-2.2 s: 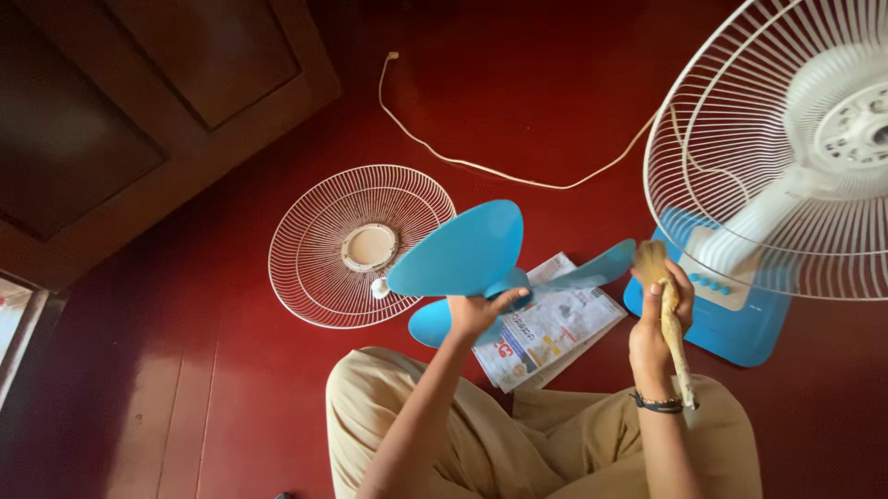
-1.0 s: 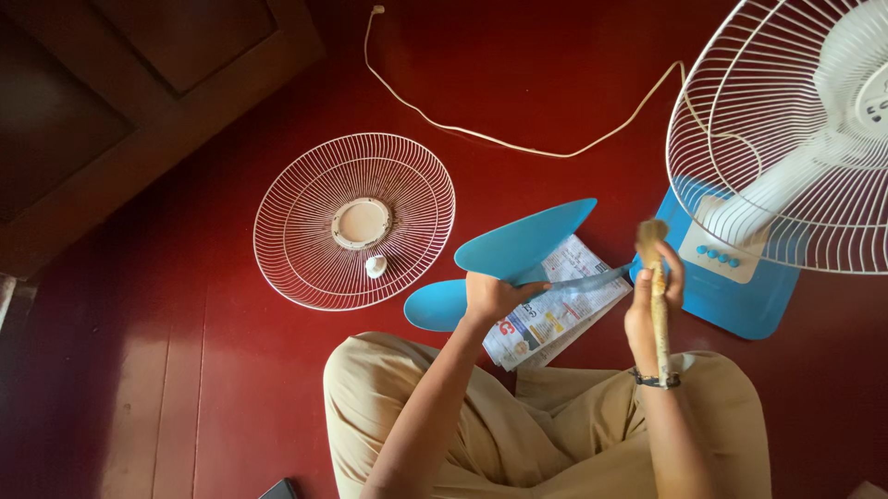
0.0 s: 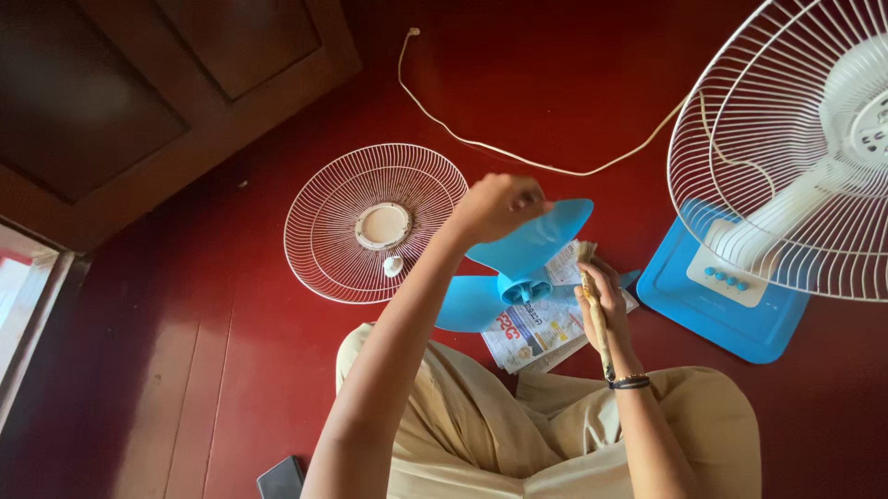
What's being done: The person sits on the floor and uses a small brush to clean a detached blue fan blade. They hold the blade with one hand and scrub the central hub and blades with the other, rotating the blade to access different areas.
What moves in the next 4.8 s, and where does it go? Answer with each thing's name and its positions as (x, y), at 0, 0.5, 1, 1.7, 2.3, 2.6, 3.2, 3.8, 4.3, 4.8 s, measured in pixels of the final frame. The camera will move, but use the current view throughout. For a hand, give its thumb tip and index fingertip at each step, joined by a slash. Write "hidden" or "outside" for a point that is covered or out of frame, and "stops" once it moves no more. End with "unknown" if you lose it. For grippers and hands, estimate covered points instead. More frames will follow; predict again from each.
wooden-handled paintbrush: (597, 308) (601, 307) (621, 318) (596, 317) (612, 300) (627, 297) (624, 298) (634, 284) (623, 282) (628, 288)
left hand: (547, 208)/(539, 203) (544, 206)/(537, 226) (532, 254)/(550, 227) (527, 266)/(543, 244) (527, 266)/(538, 240) (524, 262)/(539, 234) (522, 258)/(541, 226) (523, 248)/(542, 217) (522, 253)/(539, 224) (517, 243)/(530, 212)
right hand: (577, 287)/(581, 262) (584, 287)/(591, 264) (595, 294)/(607, 266) (565, 275)/(568, 251) (585, 268)/(595, 249) (603, 266)/(609, 248) (594, 270)/(596, 257) (601, 274)/(589, 265) (589, 271)/(590, 266) (600, 265)/(591, 266)

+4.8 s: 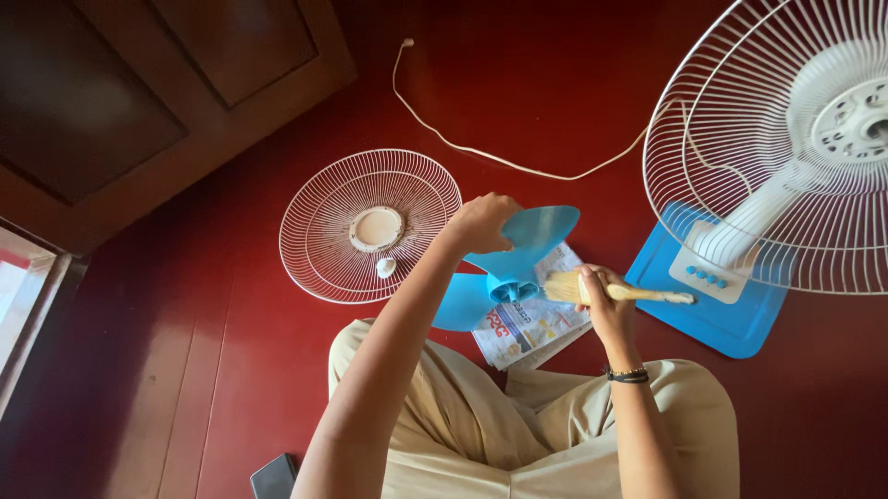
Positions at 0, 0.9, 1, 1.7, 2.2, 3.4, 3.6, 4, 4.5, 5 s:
blue three-bladed fan propeller: (511, 283) (513, 249) (517, 254) (511, 267) (514, 257) (530, 271) (511, 284) (501, 260) (502, 260) (508, 259)
wooden-handled paintbrush: (615, 291) (594, 288) (586, 289) (563, 306) (569, 300) (577, 303) (565, 304) (631, 299) (567, 319) (605, 303)
left hand: (507, 250)/(519, 220) (429, 235)/(421, 219) (429, 246)/(420, 231) (424, 269)/(418, 263) (418, 263)/(410, 254) (525, 314)/(513, 282) (526, 303)/(526, 294) (517, 288)/(515, 281) stops
right hand: (587, 270)/(579, 271) (564, 290)/(556, 271) (558, 294)/(553, 271) (541, 303)/(536, 283) (551, 286)/(548, 284) (563, 289)/(566, 294) (549, 294)/(549, 299) (627, 280)/(627, 268) (545, 297)/(544, 287) (583, 287)/(583, 272)

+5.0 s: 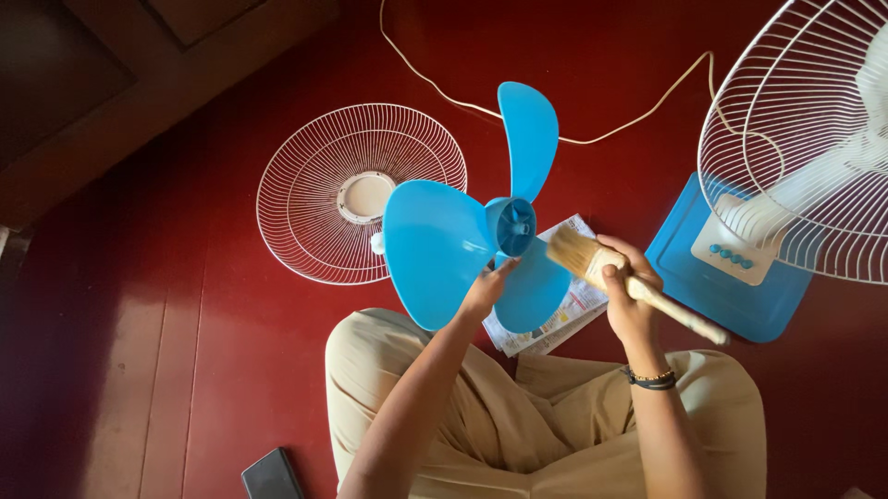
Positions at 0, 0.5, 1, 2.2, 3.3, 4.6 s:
blue three-bladed fan propeller: (511, 226) (525, 239) (527, 237) (536, 243) stops
wooden-handled paintbrush: (629, 281) (604, 291) (596, 299) (635, 283) (610, 295) (612, 299)
left hand: (514, 258)/(516, 253) (524, 271)/(527, 269) (525, 271)/(526, 268) (526, 271)/(530, 269) (524, 277)/(526, 272) (517, 274)/(523, 273)
right hand: (604, 264)/(603, 245) (571, 270)/(580, 253) (569, 272)/(573, 256) (595, 267)/(595, 254) (574, 279)/(570, 259) (584, 281)/(581, 260)

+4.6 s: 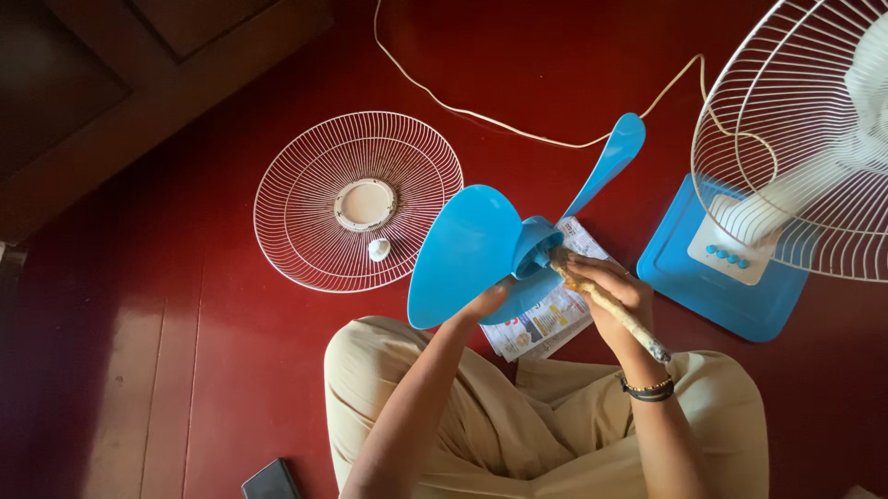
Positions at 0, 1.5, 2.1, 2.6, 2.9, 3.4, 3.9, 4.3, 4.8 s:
blue three-bladed fan propeller: (534, 247) (528, 241) (532, 245) (521, 230) (523, 229) (526, 233) (523, 233) (531, 238) (525, 230)
wooden-handled paintbrush: (605, 299) (599, 299) (603, 308) (615, 288) (609, 287) (605, 286) (601, 286) (608, 290) (585, 308)
left hand: (511, 276)/(518, 274) (519, 274)/(516, 258) (521, 276)/(518, 256) (513, 264)/(510, 262) (512, 264)/(508, 259) (512, 268)/(508, 264) (512, 266)/(508, 259) (516, 271)/(506, 264) (514, 265)/(509, 267)
right hand: (577, 282)/(574, 261) (563, 291)/(569, 264) (576, 292)/(558, 281) (583, 277)/(588, 255) (578, 275)/(585, 261) (564, 282)/(581, 268) (561, 283)/(576, 269) (563, 282)/(583, 269) (551, 291)/(578, 277)

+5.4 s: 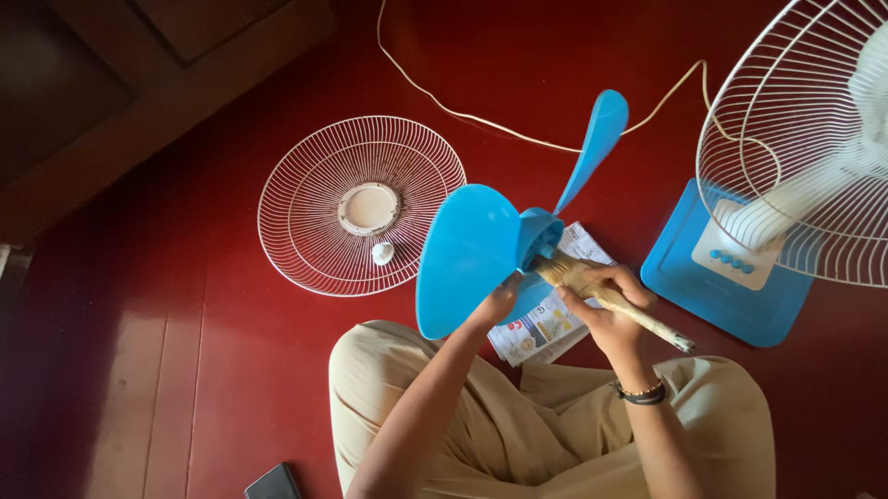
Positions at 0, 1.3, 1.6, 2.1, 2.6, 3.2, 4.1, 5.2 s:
wooden-handled paintbrush: (608, 297) (601, 296) (576, 312) (597, 304) (598, 298) (600, 297) (612, 302) (608, 304)
right hand: (559, 290)/(582, 279) (553, 290)/(576, 277) (546, 295)/(573, 285) (562, 287)/(590, 274) (572, 284)/(596, 272) (576, 282)/(589, 272) (585, 284)/(589, 269) (584, 284)/(588, 270)

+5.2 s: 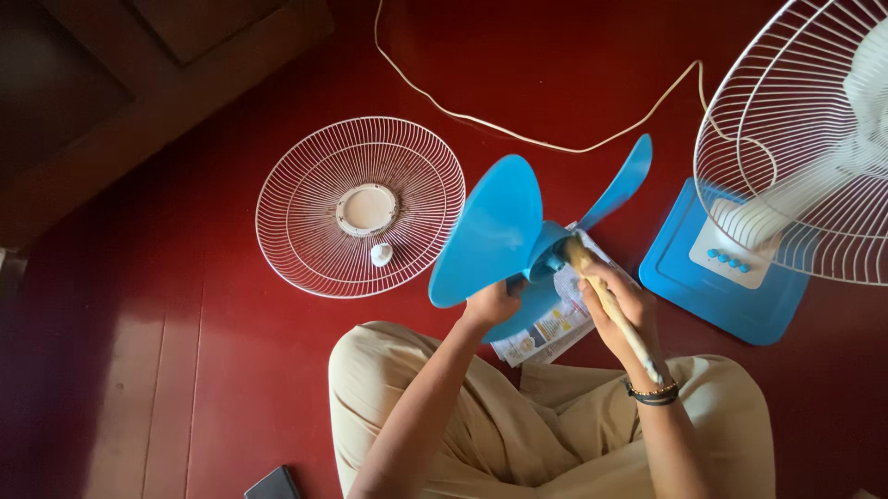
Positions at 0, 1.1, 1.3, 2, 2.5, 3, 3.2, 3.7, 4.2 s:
blue three-bladed fan propeller: (545, 251) (545, 263) (544, 264) (553, 264) (533, 248) (529, 242) (537, 241) (538, 241) (521, 251)
wooden-handled paintbrush: (609, 304) (598, 300) (602, 297) (616, 294) (677, 288) (680, 289) (667, 291) (624, 296) (594, 300)
left hand: (522, 282)/(521, 261) (523, 292)/(522, 268) (528, 292)/(525, 262) (531, 294)/(531, 269) (527, 279)/(510, 252) (531, 275)/(525, 263) (532, 280)/(530, 261) (502, 257)/(530, 254) (483, 252)/(498, 244)
right hand: (584, 284)/(588, 270) (574, 280)/(577, 266) (577, 277)/(581, 263) (588, 275)/(590, 264) (650, 268)/(655, 261) (655, 267)/(660, 261) (640, 270)/(646, 261) (595, 279)/(600, 266) (566, 289)/(568, 271)

